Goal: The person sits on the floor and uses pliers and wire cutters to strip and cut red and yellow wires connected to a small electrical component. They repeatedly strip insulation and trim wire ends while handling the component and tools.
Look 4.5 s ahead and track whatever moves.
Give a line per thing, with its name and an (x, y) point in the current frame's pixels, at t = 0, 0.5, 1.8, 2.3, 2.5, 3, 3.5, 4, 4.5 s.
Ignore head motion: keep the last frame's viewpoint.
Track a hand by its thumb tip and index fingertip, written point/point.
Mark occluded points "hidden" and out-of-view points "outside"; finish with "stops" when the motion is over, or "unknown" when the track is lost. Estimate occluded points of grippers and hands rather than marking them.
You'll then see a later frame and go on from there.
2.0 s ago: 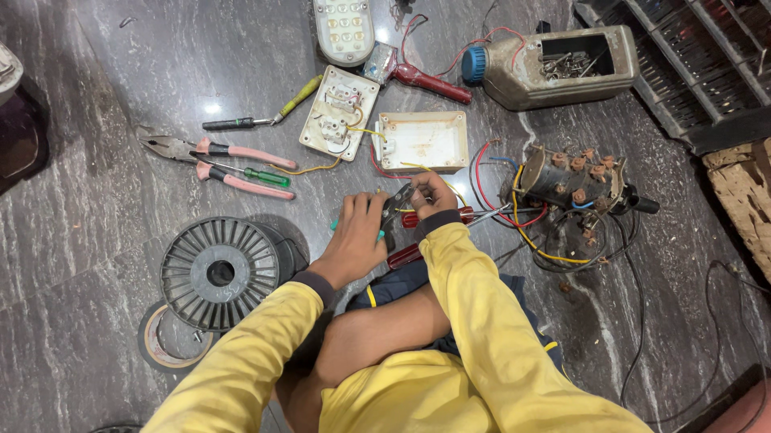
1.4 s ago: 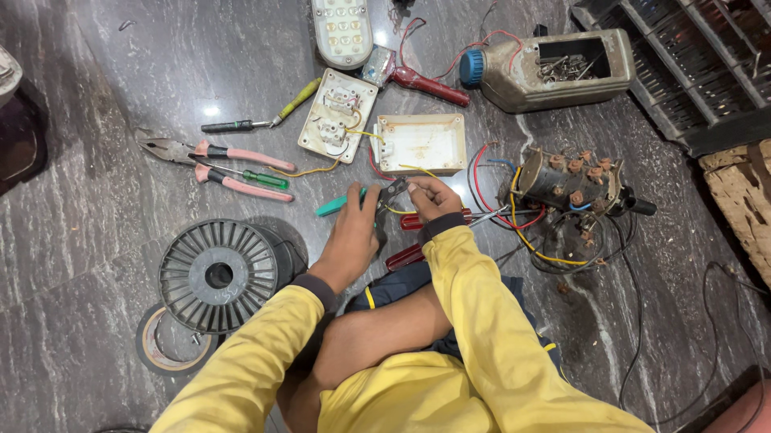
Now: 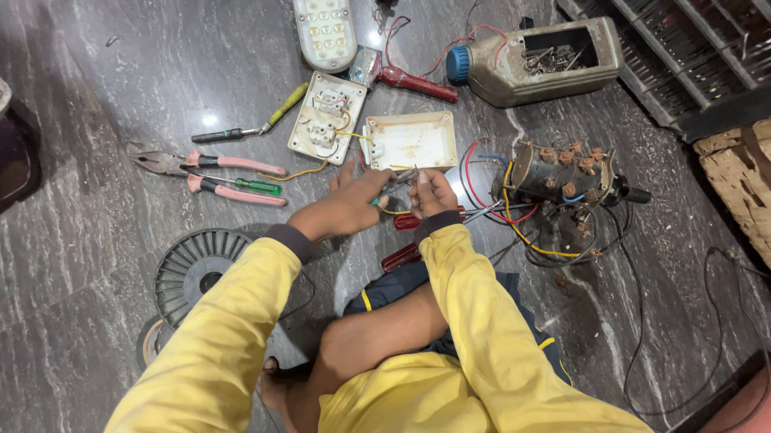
teal-handled wire stripper: (381, 189) (385, 195) (369, 209) (365, 214) (368, 217) (362, 217) (342, 198) (338, 199) (318, 200)
thin red wire: (363, 162) (364, 164) (375, 178) stops
left hand: (384, 203)/(393, 175) (385, 215)/(388, 183) (367, 230)/(372, 196) (368, 225)/(371, 203) (368, 232)/(371, 209) (366, 234)/(373, 203) (352, 220)/(352, 181) (348, 218)/(343, 184) (354, 207)/(343, 175)
right hand: (419, 165)/(412, 168) (415, 171)/(412, 172) (399, 185)/(398, 181) (396, 181)/(397, 180) (397, 182)/(397, 178) (400, 185)/(400, 180) (405, 191)/(399, 175) (401, 179)/(394, 169) (397, 177)/(392, 173)

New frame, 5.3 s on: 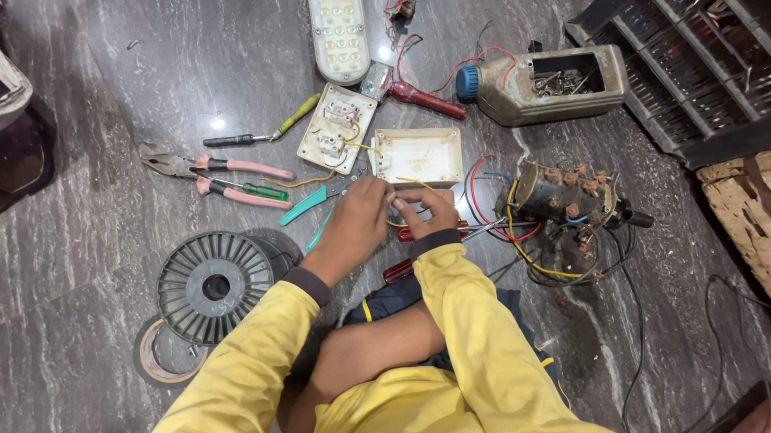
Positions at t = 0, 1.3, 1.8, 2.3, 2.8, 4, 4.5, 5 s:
short yellow wire: (424, 185) (424, 185) (424, 185) (424, 185) (433, 190) (407, 183) (444, 198) (444, 198)
thin black wire: hidden (380, 203) hidden hidden hidden hidden (417, 156) (408, 163)
left hand: (384, 201)/(386, 194) (367, 191)/(369, 188) (375, 213)/(371, 210) (390, 211)/(384, 209) (424, 206)/(419, 201) (394, 191)/(387, 193) (379, 162)/(379, 170) (371, 187)/(370, 182)
right hand: (397, 204)/(402, 196) (384, 214)/(389, 208) (383, 219)/(388, 212) (395, 215)/(398, 209) (424, 196)/(431, 203) (403, 196)/(407, 185) (402, 208)/(414, 195) (396, 211)/(401, 205)

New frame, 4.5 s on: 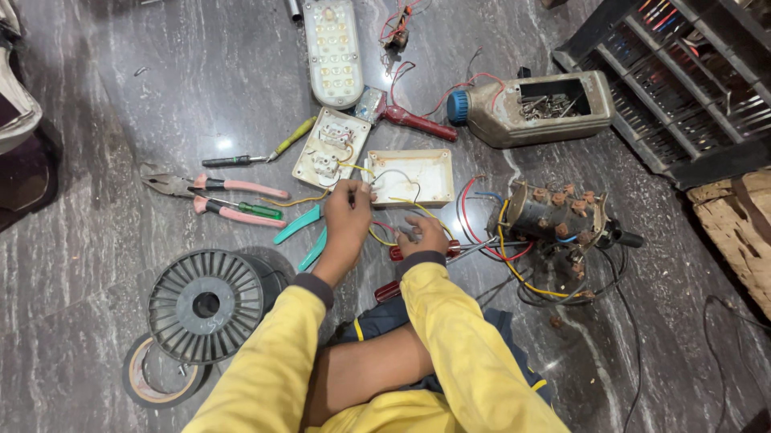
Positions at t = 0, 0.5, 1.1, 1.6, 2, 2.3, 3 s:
thin red wire: (384, 226) (361, 222) (382, 224) (375, 237) (359, 253) (356, 254) (359, 239)
left hand: (368, 182)/(369, 190) (361, 207)/(361, 201) (350, 225)/(358, 210) (358, 243)/(369, 228) (371, 246)/(383, 229) (366, 247)/(383, 229) (371, 224)/(375, 215)
right hand: (393, 227)/(404, 214) (387, 230)/(392, 225) (418, 224)/(418, 219) (410, 228)/(407, 206) (388, 237)/(385, 219) (387, 238)/(390, 230) (391, 230)/(391, 222)

